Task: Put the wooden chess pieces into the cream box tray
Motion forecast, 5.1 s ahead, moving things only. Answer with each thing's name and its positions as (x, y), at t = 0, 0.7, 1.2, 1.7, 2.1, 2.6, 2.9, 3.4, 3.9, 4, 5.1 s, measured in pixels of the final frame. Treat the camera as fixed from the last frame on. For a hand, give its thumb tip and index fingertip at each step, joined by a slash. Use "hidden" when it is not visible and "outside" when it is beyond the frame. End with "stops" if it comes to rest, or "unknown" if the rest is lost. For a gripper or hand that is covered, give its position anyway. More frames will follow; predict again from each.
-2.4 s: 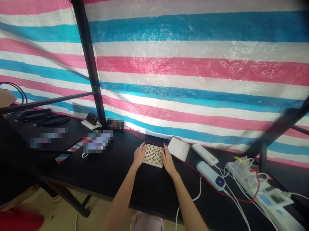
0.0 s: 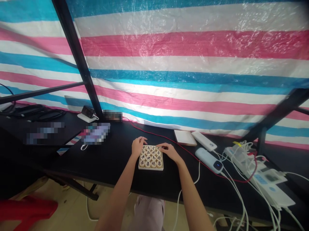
round wooden chess piece: (159, 148) (159, 149) (154, 141) (138, 136) (134, 137) stops
round wooden chess piece: (154, 148) (154, 148) (154, 148) (151, 149) (150, 149) (148, 150) (150, 149) (141, 141) (139, 138) stops
left hand: (143, 137)/(147, 140) (143, 138)/(147, 140) (134, 138)/(137, 139) (132, 139)/(135, 140) (134, 139)/(137, 140) stops
right hand: (159, 149)/(157, 146) (159, 150)/(159, 146) (152, 142)/(153, 136) (138, 136)/(139, 134) (148, 147)/(146, 144) (154, 150)/(152, 149) (155, 149)/(154, 148) (143, 140)/(143, 138) (142, 135)/(141, 134) (143, 136)/(142, 135) (149, 140)/(148, 138)

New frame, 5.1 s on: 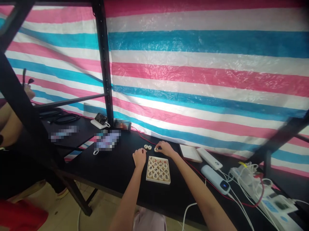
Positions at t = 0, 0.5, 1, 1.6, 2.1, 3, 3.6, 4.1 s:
round wooden chess piece: hidden hidden (152, 157) (158, 150) (156, 149) stops
round wooden chess piece: hidden hidden hidden hidden hidden hidden (157, 162) (163, 151)
right hand: (156, 151)/(156, 149) (157, 149)/(154, 145) (152, 160)/(151, 157) (159, 153)/(158, 150) (158, 151)/(155, 145) (157, 164)/(156, 162) (159, 164)/(154, 161) (164, 152)/(161, 149)

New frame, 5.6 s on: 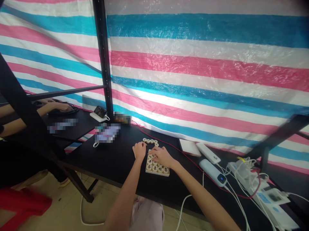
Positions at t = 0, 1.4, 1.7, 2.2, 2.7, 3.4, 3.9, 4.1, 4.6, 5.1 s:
round wooden chess piece: (151, 156) (153, 146) stops
right hand: (152, 160)/(149, 155) (153, 148)/(152, 145) (153, 147)/(153, 145) (155, 146)/(153, 147) (154, 147)/(153, 149) (159, 146)/(159, 144) (153, 146)/(153, 142) (153, 146)/(153, 144) (157, 147)/(157, 145) (158, 159)/(158, 157)

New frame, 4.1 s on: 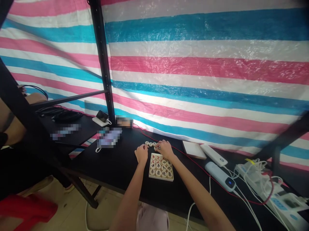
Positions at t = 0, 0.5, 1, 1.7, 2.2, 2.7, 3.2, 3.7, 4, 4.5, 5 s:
round wooden chess piece: hidden hidden (162, 161) (154, 146) stops
round wooden chess piece: hidden hidden hidden hidden hidden hidden (169, 161) (150, 146) stops
left hand: (146, 146)/(149, 147) (146, 146)/(149, 148) (147, 146)/(149, 149) (150, 150)/(151, 154) (150, 151)/(151, 155) (151, 151)/(151, 155) (151, 152)/(152, 156) stops
right hand: (156, 149)/(156, 148) (160, 150)/(160, 148) (161, 163)/(161, 161) (154, 148)/(152, 145) (152, 148)/(153, 149) (155, 147)/(156, 147) (169, 165)/(167, 161) (152, 148)/(151, 145) (150, 149)/(149, 147) (152, 149)/(151, 146) (146, 149)/(146, 148)

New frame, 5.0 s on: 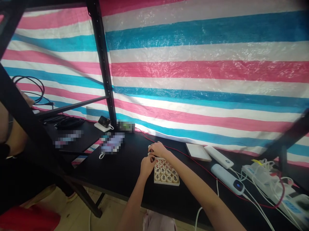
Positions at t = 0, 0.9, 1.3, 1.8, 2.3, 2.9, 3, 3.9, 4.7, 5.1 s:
round wooden chess piece: hidden hidden hidden (161, 166) (148, 149) stops
round wooden chess piece: hidden hidden hidden hidden hidden hidden hidden (173, 175) (172, 176) (167, 157)
right hand: (150, 153)/(149, 152) (152, 151)/(150, 150) (161, 161)/(159, 158) (161, 167)/(161, 164) (147, 150)/(147, 148) (149, 150)/(149, 148) (151, 150)/(150, 148) (173, 177)/(171, 175) (172, 179)/(172, 174) (169, 160)/(167, 158)

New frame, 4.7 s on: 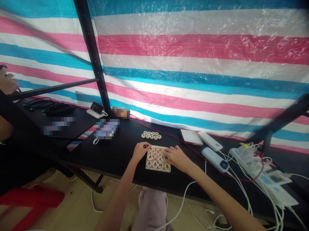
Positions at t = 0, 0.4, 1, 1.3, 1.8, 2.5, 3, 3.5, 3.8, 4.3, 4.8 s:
round wooden chess piece: (165, 158) (161, 142) (160, 141) (159, 140) (160, 141) (160, 141) (160, 141) (160, 141) (160, 141) hidden hidden
round wooden chess piece: hidden hidden hidden hidden (159, 159) (157, 141) stops
round wooden chess piece: hidden hidden hidden hidden hidden hidden (167, 167) (166, 166) (164, 157) (151, 142) (153, 141)
right hand: (165, 161)/(165, 157) (162, 144)/(161, 143) (159, 142)/(161, 144) (161, 141)/(159, 142) (160, 161)/(156, 159) (156, 142)/(156, 142) (166, 165)/(162, 161) (166, 169)/(164, 166) (164, 159)/(161, 156) (151, 143)/(151, 141) (157, 142)/(156, 140)

